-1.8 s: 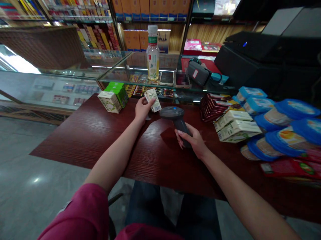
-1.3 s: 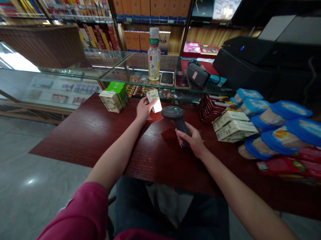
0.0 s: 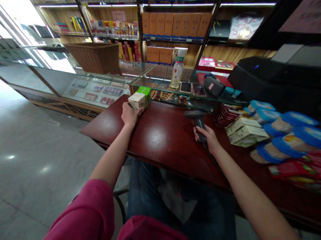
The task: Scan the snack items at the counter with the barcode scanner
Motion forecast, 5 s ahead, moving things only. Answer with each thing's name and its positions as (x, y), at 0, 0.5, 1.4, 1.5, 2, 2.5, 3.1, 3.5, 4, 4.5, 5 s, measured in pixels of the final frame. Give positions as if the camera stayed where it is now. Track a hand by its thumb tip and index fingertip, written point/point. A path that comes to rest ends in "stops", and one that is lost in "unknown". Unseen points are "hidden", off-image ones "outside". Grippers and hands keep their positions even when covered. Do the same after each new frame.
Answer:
black handheld barcode scanner: (198, 122) (229, 135) (263, 161) (249, 150) (210, 118) (207, 120) (203, 124) (206, 122) (208, 121) stops
small white drink carton: (248, 137) (248, 137) (218, 129) (206, 122) (176, 105) (181, 107) (176, 104) (177, 104) (180, 108) stops
left hand: (142, 109)/(131, 103) (164, 114)/(152, 98) (212, 132)/(217, 124) (201, 125)/(203, 115) (173, 104)/(170, 98) (183, 109)/(181, 99) (178, 103)/(174, 103) (178, 103)/(175, 104) (181, 108)/(178, 103) (180, 105)/(176, 102) (186, 114)/(177, 101)
right hand: (196, 127)/(197, 128) (222, 146)/(224, 139) (260, 175)/(255, 165) (249, 165)/(244, 156) (208, 124)/(206, 123) (207, 127)/(204, 126) (202, 132)/(200, 130) (203, 130)/(202, 129) (205, 128)/(205, 128) (208, 126)/(209, 127) (205, 126)/(206, 126)

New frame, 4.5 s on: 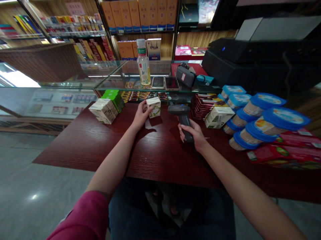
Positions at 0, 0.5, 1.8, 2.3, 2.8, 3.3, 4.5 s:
black handheld barcode scanner: (183, 117) (181, 118) (144, 128) (144, 130) (177, 128) (230, 139) (180, 114)
small white drink carton: (154, 107) (154, 106) (95, 124) (98, 116) (95, 120) stops
small white drink carton: (219, 117) (219, 117) (219, 117) (219, 117) (219, 117) (219, 117) (152, 108)
left hand: (152, 105)/(149, 101) (161, 113)/(149, 100) (103, 130)/(92, 124) (107, 124)/(95, 119) (133, 133)/(132, 117) (204, 123)/(216, 105) (150, 111)/(146, 98)
right hand: (180, 125)/(183, 124) (177, 126)/(180, 124) (140, 136)/(145, 132) (140, 136)/(144, 132) (171, 136)/(176, 131) (220, 153)/(227, 142) (175, 124)/(176, 120)

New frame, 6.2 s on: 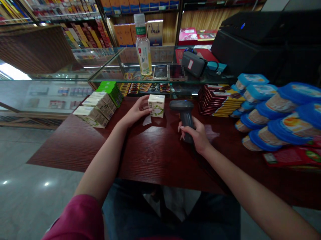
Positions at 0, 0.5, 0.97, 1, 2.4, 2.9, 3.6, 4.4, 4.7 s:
black handheld barcode scanner: (185, 115) (187, 114) (179, 119) (179, 119) (184, 115) (182, 115) (144, 132) (123, 135) (124, 135)
small white drink carton: (156, 106) (162, 112) (149, 100) (150, 100) (152, 101) (148, 99) (114, 129) (89, 121) (86, 122)
left hand: (155, 110)/(154, 99) (162, 123)/(165, 107) (151, 102)/(149, 97) (152, 102)/(150, 97) (147, 111)/(148, 102) (158, 105)/(141, 94) (119, 137)/(107, 128) (97, 130)/(78, 123) (98, 130)/(66, 121)
right hand: (180, 126)/(183, 122) (182, 124)/(185, 122) (175, 132)/(176, 127) (174, 133)/(176, 127) (180, 126)/(183, 123) (176, 126)/(179, 122) (139, 145)/(145, 140) (118, 147)/(125, 141) (119, 146)/(127, 141)

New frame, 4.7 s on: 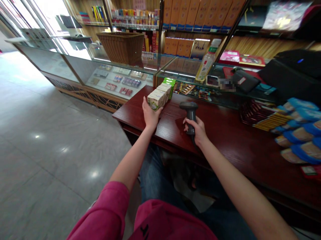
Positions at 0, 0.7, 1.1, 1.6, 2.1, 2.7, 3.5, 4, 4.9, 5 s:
black handheld barcode scanner: (190, 113) (280, 127) (287, 130) (255, 114) (231, 110) (236, 109) (235, 110) (233, 110) (295, 118) (297, 118)
flat maroon and yellow snack packet: hidden hidden (276, 106) (226, 104) (212, 99) (210, 101) (192, 98) (184, 95) (188, 95) (188, 95)
left hand: (159, 109)/(146, 95) (243, 123)/(259, 106) (255, 116)/(271, 109) (211, 106)/(214, 103) (201, 102)/(203, 99) (200, 102)/(205, 100) (195, 107)/(192, 101) (186, 102)/(184, 97) (256, 115)/(268, 106) (257, 114)/(266, 110)
right hand: (186, 119)/(188, 119) (262, 136)/(273, 129) (270, 136)/(280, 130) (246, 124)/(248, 119) (227, 118)/(227, 116) (232, 116)/(230, 116) (230, 117)/(229, 116) (230, 116)/(228, 117) (278, 124)/(286, 121) (279, 123)/(286, 120)

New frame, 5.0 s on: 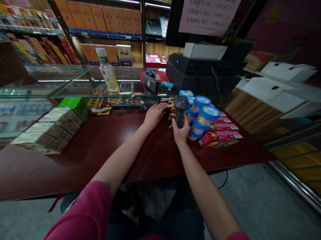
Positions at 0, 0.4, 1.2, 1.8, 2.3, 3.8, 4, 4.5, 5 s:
black handheld barcode scanner: (180, 109) (161, 116) (149, 125) (138, 117) (128, 119) (183, 118) (177, 118) (137, 123) (133, 122)
flat maroon and yellow snack packet: (167, 104) (138, 114) (134, 114) (100, 112) (100, 114) (100, 110) stops
flat maroon and yellow snack packet: hidden hidden hidden hidden hidden (169, 104) (163, 109) (125, 112) (125, 112)
left hand: (164, 112)/(169, 106) (131, 117)/(133, 115) (129, 117)/(130, 115) (96, 117)/(100, 113) (99, 119)/(102, 114) (165, 115)/(169, 106) (155, 113)/(160, 109) (118, 114)/(119, 113) (118, 114)/(120, 112)
right hand: (172, 118)/(178, 112) (157, 123)/(159, 122) (146, 134)/(148, 128) (135, 125)/(140, 126) (125, 126)/(131, 125) (175, 124)/(181, 120) (169, 126)/(177, 119) (135, 130)/(138, 127) (132, 132)/(135, 127)

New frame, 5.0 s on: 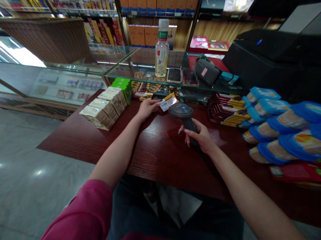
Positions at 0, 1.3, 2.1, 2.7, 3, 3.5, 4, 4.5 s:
black handheld barcode scanner: (185, 118) (180, 116) (205, 114) (251, 123) (225, 122) (180, 112) (183, 111) (189, 110)
flat maroon and yellow snack packet: (167, 103) (144, 97) (143, 93) (143, 93) (143, 93) (143, 93) hidden hidden
flat maroon and yellow snack packet: hidden hidden hidden (223, 109) (179, 103) (163, 100) (157, 89) (145, 89)
left hand: (161, 103)/(162, 101) (148, 104)/(147, 97) (158, 106)/(157, 92) (213, 117)/(218, 113) (168, 105)/(169, 103) (156, 102)/(158, 99) (147, 95)/(151, 91) (142, 103)/(143, 92)
right hand: (183, 130)/(183, 123) (177, 124)/(179, 118) (199, 128)/(203, 115) (235, 139)/(247, 123) (219, 136)/(217, 128) (178, 124)/(176, 116) (181, 123)/(180, 118) (186, 120)/(183, 116)

